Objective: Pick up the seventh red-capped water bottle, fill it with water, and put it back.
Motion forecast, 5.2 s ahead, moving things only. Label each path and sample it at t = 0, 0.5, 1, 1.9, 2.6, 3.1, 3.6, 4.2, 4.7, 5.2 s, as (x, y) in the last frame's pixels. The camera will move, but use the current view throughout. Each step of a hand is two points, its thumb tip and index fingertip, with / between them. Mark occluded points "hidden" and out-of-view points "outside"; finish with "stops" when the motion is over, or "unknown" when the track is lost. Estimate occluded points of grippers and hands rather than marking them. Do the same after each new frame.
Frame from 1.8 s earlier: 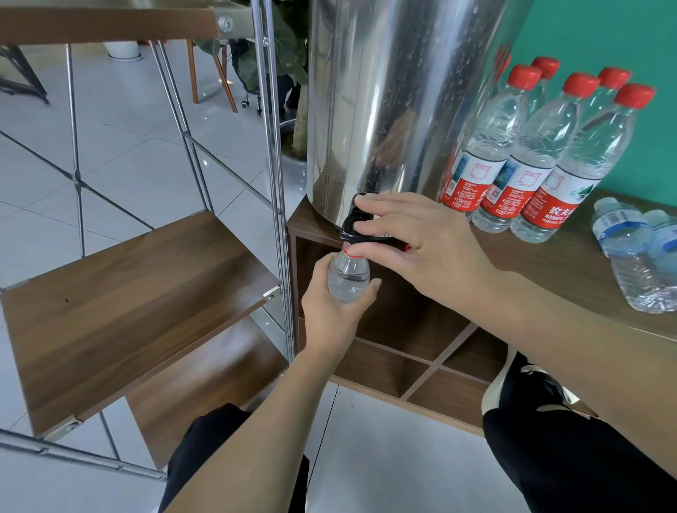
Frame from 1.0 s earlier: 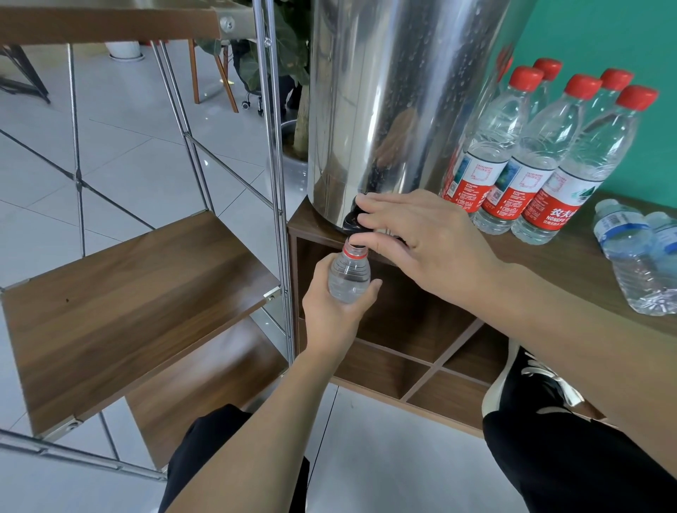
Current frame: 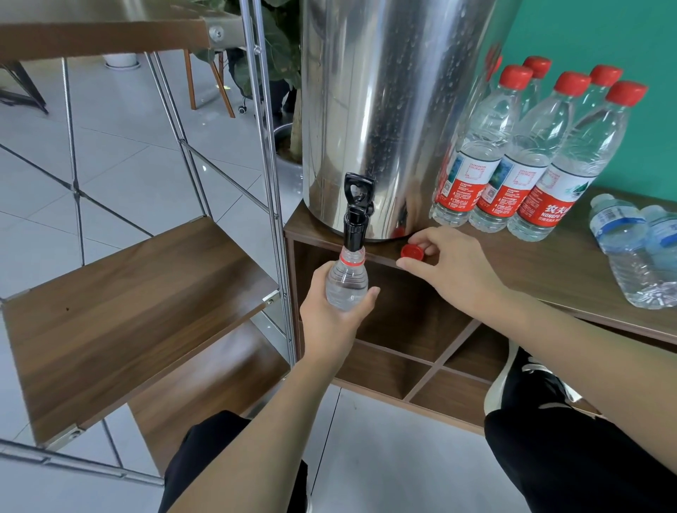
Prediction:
clear water bottle with red label: (346, 288) (346, 301) (364, 320) (380, 336) (389, 339) (403, 327) (509, 214) (531, 195) (514, 194) (490, 176)
red bottle cap: (411, 253) (381, 272) (390, 288) (413, 306) (424, 313) (432, 292) (570, 113) (588, 102) (571, 101) (533, 90)
left hand: (376, 289)/(343, 262) (377, 301)/(343, 272) (395, 320)/(366, 283) (409, 341)/(385, 298) (418, 344)/(393, 302) (425, 323)/(392, 286) (529, 198)/(472, 160) (536, 222)/(489, 171) (441, 281)/(421, 268) (434, 283)/(419, 268)
right hand: (399, 260)/(408, 239) (369, 283)/(370, 247) (380, 288)/(367, 259) (391, 306)/(385, 282) (401, 309)/(406, 296) (444, 269)/(441, 279) (502, 313)/(498, 289) (520, 298)/(515, 278) (460, 261)/(482, 223) (458, 239)/(466, 221)

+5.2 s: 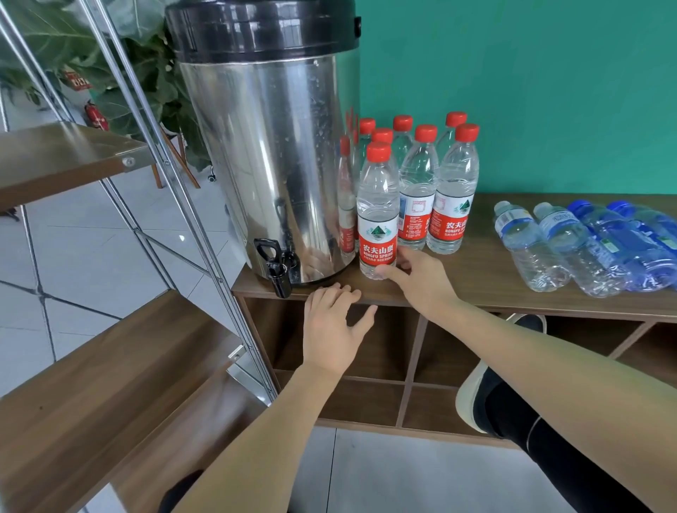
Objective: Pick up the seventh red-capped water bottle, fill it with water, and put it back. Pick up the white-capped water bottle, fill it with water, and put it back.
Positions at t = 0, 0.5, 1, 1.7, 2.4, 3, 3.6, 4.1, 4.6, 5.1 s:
clear bottle with blue and white label: (527, 248) (527, 248) (524, 241) (509, 272) (506, 262) (452, 297) (341, 345) (318, 359) (325, 369) (314, 377)
white bottle cap: (502, 207) (502, 207) (504, 206) (505, 227) (508, 222) (493, 224) (358, 292) (336, 306) (358, 311) (359, 299)
left hand: (369, 309)/(356, 298) (389, 317)/(375, 299) (461, 292)/(445, 278) (451, 298)/(438, 285) (532, 274)/(513, 245) (457, 361)/(430, 288) (364, 347)/(334, 309) (338, 362)/(319, 321) (349, 368)/(340, 332) (338, 370)/(335, 349)
right hand: (377, 267)/(385, 249) (396, 284)/(402, 265) (512, 261)/(518, 248) (519, 292)/(514, 266) (574, 299)/(571, 290) (475, 255)/(471, 251) (330, 301)/(356, 305) (321, 304)/(332, 307) (362, 315)/(342, 309) (362, 307)/(344, 297)

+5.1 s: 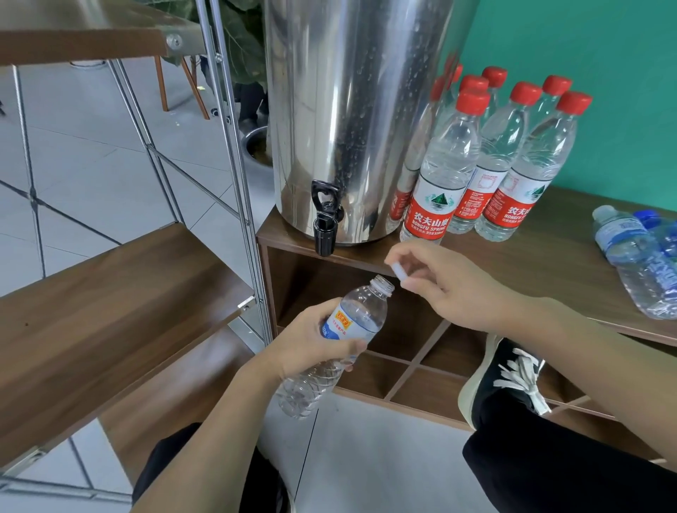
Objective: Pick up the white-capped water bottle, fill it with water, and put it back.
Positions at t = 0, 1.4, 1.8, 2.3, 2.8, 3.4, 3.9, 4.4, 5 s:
clear bottle with blue and white label: (334, 345) (319, 303) (315, 302) (316, 303) (321, 300) stops
white bottle cap: (399, 271) hidden hidden hidden (390, 254) stops
black dispenser tap lever: (326, 197) (324, 191) (315, 214) (310, 235) stops
left hand: (368, 344)/(362, 319) (346, 295)/(317, 271) (343, 290)/(309, 265) (341, 291)/(311, 269) (348, 289)/(317, 268) stops
right hand: (405, 280)/(389, 267) (320, 191)/(323, 188) (318, 209)/(319, 198) (381, 258)/(384, 254) (390, 263)/(405, 249) (389, 259)/(402, 251) stops

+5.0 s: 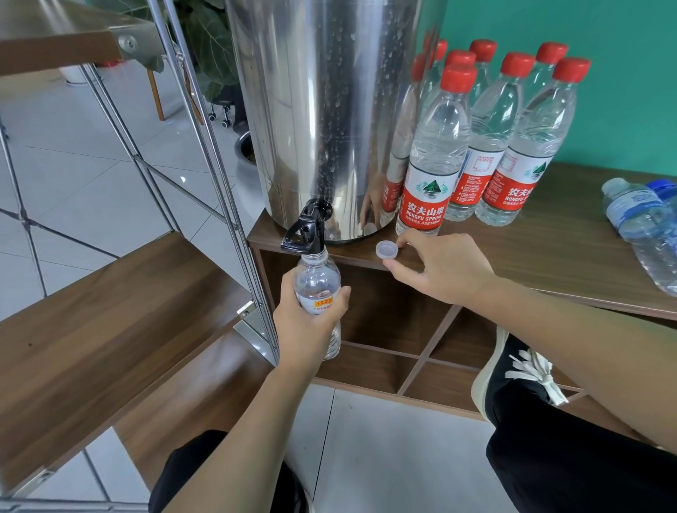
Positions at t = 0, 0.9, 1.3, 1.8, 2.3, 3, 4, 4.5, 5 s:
right hand: (386, 259)/(398, 242) (389, 258)/(400, 241) (388, 258)/(400, 242) (388, 258)/(399, 242) (389, 258)/(401, 241) (387, 261)/(400, 243) (389, 264)/(417, 264) stops

